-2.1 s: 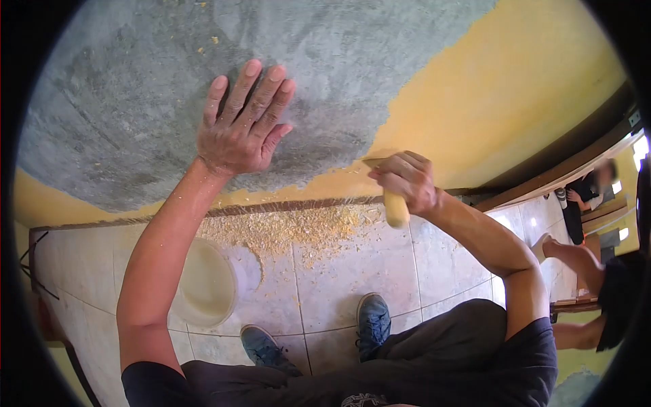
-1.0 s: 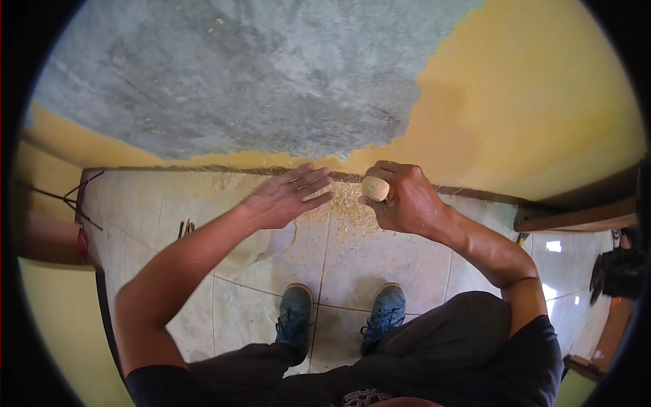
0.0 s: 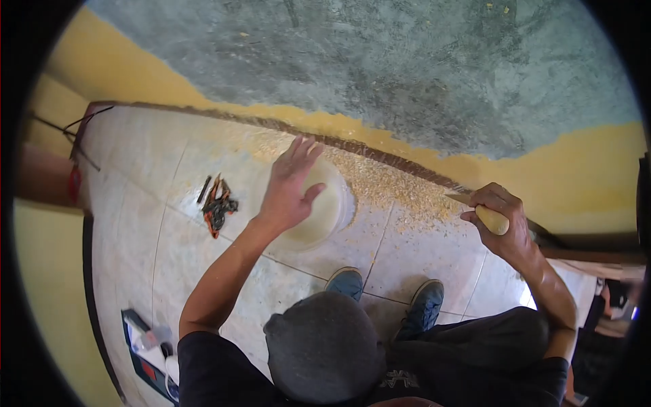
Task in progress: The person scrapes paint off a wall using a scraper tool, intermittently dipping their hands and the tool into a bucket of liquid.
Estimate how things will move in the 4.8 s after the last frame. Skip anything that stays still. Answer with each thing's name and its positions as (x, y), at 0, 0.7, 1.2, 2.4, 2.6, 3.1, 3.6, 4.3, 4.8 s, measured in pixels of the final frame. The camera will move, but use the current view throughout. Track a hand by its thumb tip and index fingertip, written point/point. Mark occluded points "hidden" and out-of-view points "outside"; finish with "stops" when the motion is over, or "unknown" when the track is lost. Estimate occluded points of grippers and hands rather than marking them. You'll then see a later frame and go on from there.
wooden-handled paint scraper: (480, 212) (404, 208) (393, 212) (358, 223) stops
dark red folded sandpaper strip: (204, 189) (204, 189) (211, 188) (325, 184) (323, 184) (501, 143) (406, 138) (467, 141) (395, 118)
left hand: (322, 185)/(322, 146) (332, 157)/(339, 115) (210, 189)/(205, 188) (313, 195)/(317, 184) (312, 199)/(315, 183) (309, 211)/(304, 180) (316, 222)/(312, 192) (338, 224)/(339, 194) (329, 215)/(330, 189)
right hand: (465, 218)/(471, 207) (393, 217)/(400, 206) (392, 220)/(385, 210) (342, 174)/(353, 163) (331, 196)/(354, 173) (505, 150)/(507, 136) (428, 137)/(417, 127) (481, 150)/(466, 139) (403, 134)/(399, 126)

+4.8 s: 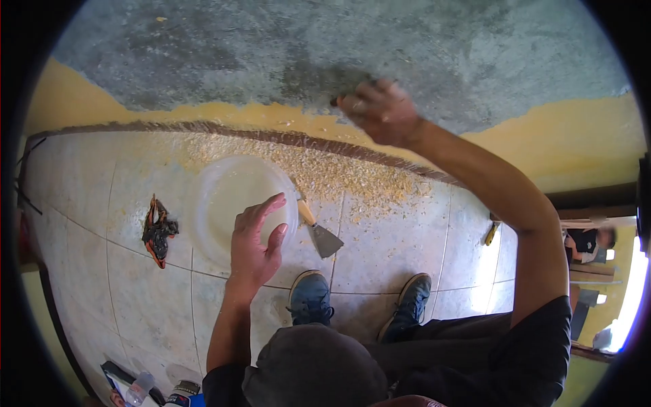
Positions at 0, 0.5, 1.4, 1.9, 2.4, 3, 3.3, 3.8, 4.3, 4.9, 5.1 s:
wooden-handled paint scraper: (314, 226) (314, 226) (314, 226) (314, 226) (314, 209) (259, 201) (258, 219) (285, 197) (489, 157) (501, 144) (514, 156)
dark red folded sandpaper strip: (344, 101) (378, 124) (424, 208) (303, 224) (285, 240) stops
left hand: (282, 226)/(277, 195) (278, 221)/(272, 195) (412, 118)/(439, 96) (214, 161)/(208, 132) (257, 214)/(260, 206) (218, 229)/(229, 197) (232, 230)/(233, 190) (229, 204)/(240, 195) (294, 161)/(320, 109) (541, 22)/outside (477, 55)/(509, 32)
right hand: (353, 118)/(347, 109) (392, 139)/(388, 132) (438, 214)/(425, 205) (308, 228)/(302, 218) (317, 220)/(312, 203) (239, 215)/(238, 201) (252, 222)/(244, 204) (269, 211)/(265, 195) (447, 147)/(450, 143) (451, 129)/(457, 123) (456, 138)/(465, 133)

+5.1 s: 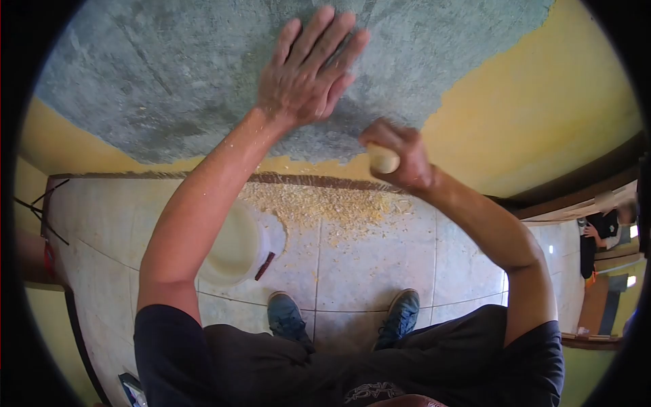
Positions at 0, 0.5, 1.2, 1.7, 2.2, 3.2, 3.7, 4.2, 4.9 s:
wooden-handled paint scraper: (380, 155) (449, 138) (399, 164) (383, 176) (384, 170) (363, 177) (362, 172) (371, 169) (360, 169)
left hand: (343, 73)/(360, 35) (338, 179)/(367, 152) (315, 89)/(328, 57) unknown
right hand: (365, 153)/(364, 146) (439, 131)/(435, 130) (403, 168)/(408, 160) (400, 181)/(400, 177) (396, 173)/(395, 167) (388, 177)/(385, 173) (385, 173)/(381, 168) (386, 166)/(383, 160) (381, 173)/(382, 170)

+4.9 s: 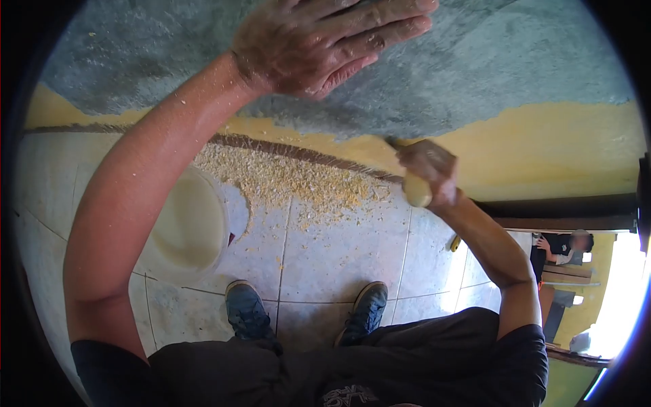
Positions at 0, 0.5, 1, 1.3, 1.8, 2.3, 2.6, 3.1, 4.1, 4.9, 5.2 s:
wooden-handled paint scraper: (410, 173) (395, 180) (401, 169) (390, 183) (388, 175) (379, 172) (377, 176) (379, 178) (368, 181) (430, 262) (397, 250)
right hand: (397, 167)/(403, 166) (390, 175)/(391, 171) (390, 168)/(391, 164) (387, 181)/(386, 178) (383, 174)/(383, 167) (376, 169)/(375, 164) (375, 174)/(374, 169) (379, 174)/(377, 169) (370, 175)/(363, 172) (402, 278)/(419, 269) (380, 263)/(386, 254)

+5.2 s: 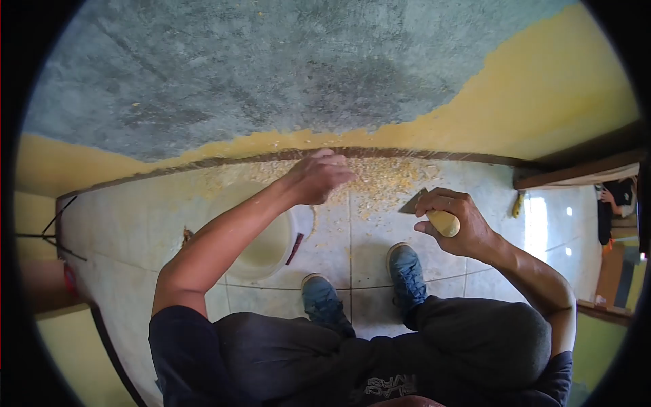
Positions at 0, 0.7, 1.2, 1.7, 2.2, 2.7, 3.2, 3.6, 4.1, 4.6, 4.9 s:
wooden-handled paint scraper: (431, 214) (421, 152) (321, 212) (242, 225) (239, 215) (227, 223) (210, 226) (214, 218) (240, 116) (252, 148) (264, 147)
left hand: (334, 187)/(351, 179) (371, 148)/(322, 135) (262, 231)/(268, 226) (246, 243)/(241, 208) (242, 224)/(239, 213) (227, 234)/(228, 229) (219, 231)/(219, 226) (230, 217)/(224, 217) (253, 119)/(258, 116) (266, 133)/(265, 133) (271, 132)/(276, 133)
right hand: (419, 229)/(422, 219) (406, 165)/(405, 151) (315, 225)/(312, 202) (256, 231)/(251, 221) (238, 226)/(229, 215) (261, 230)/(264, 230) (251, 239)/(244, 234) (279, 242)/(259, 240) (342, 89)/(319, 75) (374, 49)/(364, 41) (357, 54)/(344, 46)

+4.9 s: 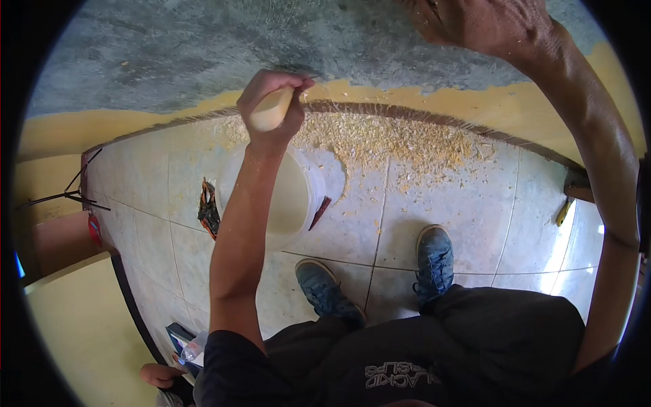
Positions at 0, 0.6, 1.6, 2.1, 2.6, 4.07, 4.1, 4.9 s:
wooden-handled paint scraper: (282, 101) (286, 94) (315, 103) (306, 101) (300, 80) (315, 103) (313, 104) (306, 106)
translucent white plastic bucket: (281, 197) (281, 197) (281, 197) (281, 197) (281, 194) (260, 238) stops
left hand: (293, 82)/(299, 82) (301, 79)/(297, 80) (313, 89)/(321, 89) (324, 96)/(318, 93) (306, 81)/(307, 82) (309, 93)/(318, 90) stops
right hand: outside outside outside (391, 8)/outside (292, 184)/(291, 133) (387, 160)/(357, 131) (399, 127)/(364, 95) outside

